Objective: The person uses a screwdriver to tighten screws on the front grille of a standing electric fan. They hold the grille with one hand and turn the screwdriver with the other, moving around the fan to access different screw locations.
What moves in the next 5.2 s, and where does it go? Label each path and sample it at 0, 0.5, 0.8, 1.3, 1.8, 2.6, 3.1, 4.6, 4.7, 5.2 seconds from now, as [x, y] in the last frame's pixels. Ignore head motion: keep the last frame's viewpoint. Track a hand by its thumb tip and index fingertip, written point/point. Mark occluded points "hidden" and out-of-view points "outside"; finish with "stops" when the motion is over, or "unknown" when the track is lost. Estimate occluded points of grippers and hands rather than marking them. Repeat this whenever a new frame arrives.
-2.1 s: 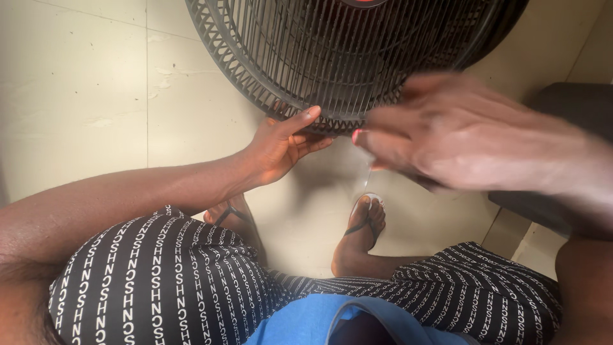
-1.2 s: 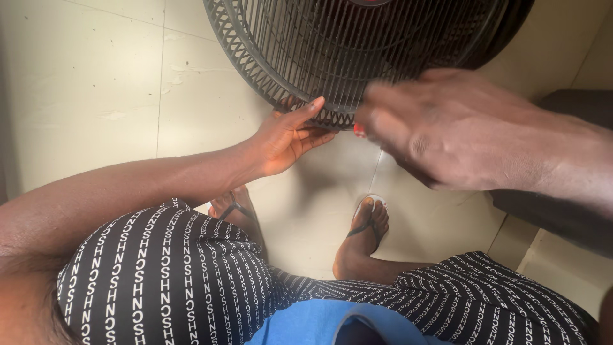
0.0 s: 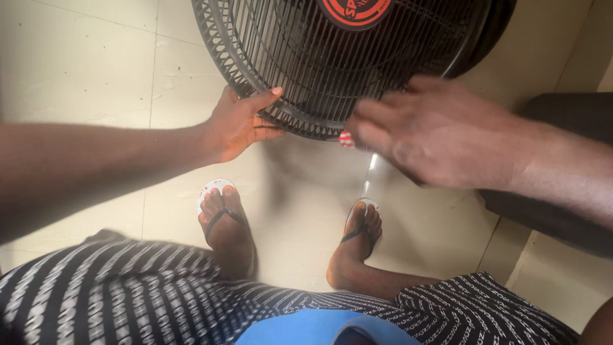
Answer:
black standing fan with round grille: [352, 56] [359, 48] [359, 45] [353, 36] [356, 37] [361, 37] [359, 38] [357, 41] [355, 40] [361, 42]
screwdriver with stars-and-stripes handle: [350, 139] [361, 126] [361, 131] [378, 118] [382, 117] [384, 114] [387, 114] [391, 111] [392, 110] [372, 119]
left hand: [278, 89]/[267, 80] [296, 92]/[283, 88] [296, 87]/[291, 82] [295, 83]/[292, 84] [296, 77]/[287, 80] [298, 74]/[280, 80] [297, 76]/[283, 81] [294, 79]/[276, 83] [292, 79]/[280, 82] [294, 86]/[278, 86]
right hand: [382, 156]/[361, 127] [381, 149]/[388, 120] [399, 156]/[372, 128] [412, 154]/[377, 115] [405, 140]/[389, 109] [397, 136]/[403, 101] [404, 132]/[406, 97] [381, 124]/[427, 107] [383, 125]/[422, 103] [376, 141]/[397, 106]

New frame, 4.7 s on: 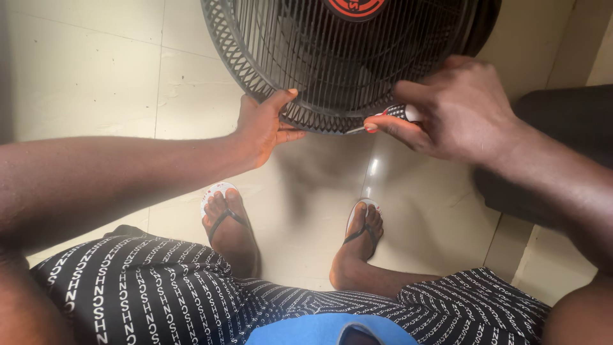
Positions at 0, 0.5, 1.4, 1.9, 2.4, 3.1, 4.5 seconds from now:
black standing fan with round grille: [351, 52] [358, 54] [357, 45] [342, 43] [335, 49] [340, 54] [335, 51]
screwdriver with stars-and-stripes handle: [388, 117] [369, 126] [477, 63] [476, 62] [409, 125] [407, 120] [379, 167]
left hand: [292, 90]/[281, 93] [294, 96]/[279, 96] [251, 45]/[232, 62] [260, 67]/[246, 58] [271, 75]/[269, 67] [275, 90]/[283, 87] [302, 152]/[298, 133]
right hand: [380, 131]/[417, 110] [373, 147]/[392, 113] [439, 73]/[461, 90] [452, 60]/[471, 37] [364, 119]/[363, 110] [353, 117]/[350, 109] [359, 158]/[356, 151]

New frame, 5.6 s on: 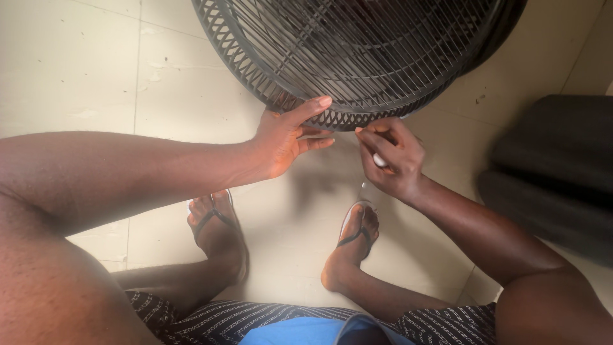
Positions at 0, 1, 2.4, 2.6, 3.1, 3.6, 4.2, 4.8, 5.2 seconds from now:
black standing fan with round grille: [354, 43] [350, 42] [344, 45] [343, 45] [346, 47] [359, 47] [387, 9] stops
screwdriver with stars-and-stripes handle: [380, 159] [370, 155] [369, 151] [373, 149] [388, 146] [420, 181] [445, 179] [341, 234] hidden
left hand: [325, 103]/[325, 103] [325, 104]/[324, 104] [325, 104]/[318, 101] [325, 104]/[320, 102] [326, 102]/[318, 98] [346, 141]/[348, 125] [340, 177]/[349, 166] [334, 187]/[339, 179] [339, 182]/[343, 174]
right hand: [363, 136]/[361, 130] [356, 133]/[358, 131] [352, 134]/[353, 131] [352, 134]/[354, 132] [375, 155]/[375, 136] [409, 199]/[432, 164] [450, 192]/[478, 180] [372, 256]/[341, 223] [293, 271]/[271, 242]

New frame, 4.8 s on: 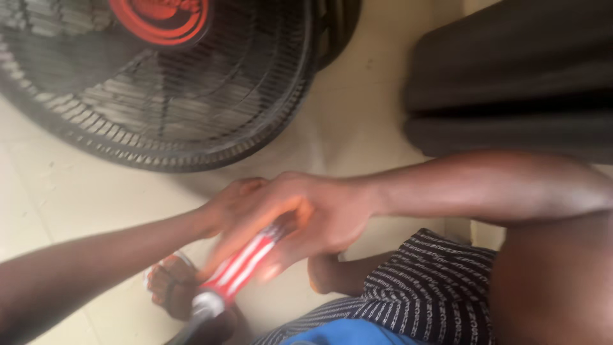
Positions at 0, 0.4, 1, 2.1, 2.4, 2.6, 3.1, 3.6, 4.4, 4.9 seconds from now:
black standing fan with round grille: [153, 62] [153, 62] [153, 62] [170, 101] [170, 102] [172, 101] [169, 104] [173, 104] [170, 103] [164, 101]
screwdriver with stars-and-stripes handle: [230, 276] hidden hidden [323, 148] [308, 165] [299, 167] [297, 166] [292, 168] [272, 157] [269, 154]
left hand: [273, 208]/[279, 198] [276, 202]/[281, 192] [275, 200]/[281, 191] [249, 164]/[262, 161] [252, 164]/[257, 156] [253, 164]/[257, 158] [256, 163]/[258, 153] [256, 163]/[260, 155] stops
right hand: [270, 282]/[226, 266] [205, 328]/[168, 314] outside/[127, 333] [324, 164]/[338, 125] [309, 180]/[322, 151] [302, 181]/[311, 156] [299, 182]/[306, 156] [295, 183]/[299, 162] [299, 181]/[267, 164] [288, 180]/[271, 153]

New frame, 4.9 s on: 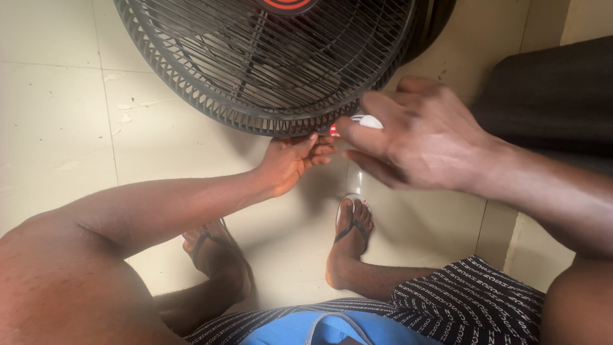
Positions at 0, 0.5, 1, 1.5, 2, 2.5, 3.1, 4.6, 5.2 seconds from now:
screwdriver with stars-and-stripes handle: [347, 126] [350, 127] [338, 139] [336, 133] [331, 125] [337, 124] hidden hidden hidden
left hand: [314, 135]/[324, 130] [315, 136]/[325, 130] [316, 134]/[323, 131] [316, 132]/[320, 131] [314, 133]/[319, 131] [313, 134]/[318, 133] [317, 133]/[321, 130] [302, 118]/[323, 134] [303, 116]/[320, 126]
right hand: [358, 155]/[351, 125] [346, 156]/[350, 128] [356, 161]/[349, 133] [367, 166]/[336, 153] [359, 165]/[339, 147] [354, 163]/[339, 141] [356, 168]/[324, 148] [353, 155]/[327, 123] [363, 162]/[335, 139]

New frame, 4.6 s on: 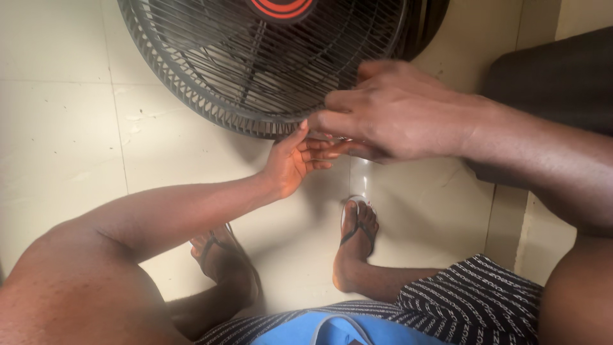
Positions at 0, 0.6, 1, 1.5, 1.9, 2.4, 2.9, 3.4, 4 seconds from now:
left hand: [302, 123]/[324, 137] [303, 121]/[320, 130] [300, 118]/[318, 123] stops
right hand: [352, 157]/[325, 126] [361, 162]/[333, 142] [350, 167]/[334, 146] [351, 169]/[331, 141] [354, 167]/[328, 147] [344, 170]/[327, 145] [342, 162]/[317, 132] [362, 171]/[341, 155] [349, 167]/[347, 141]

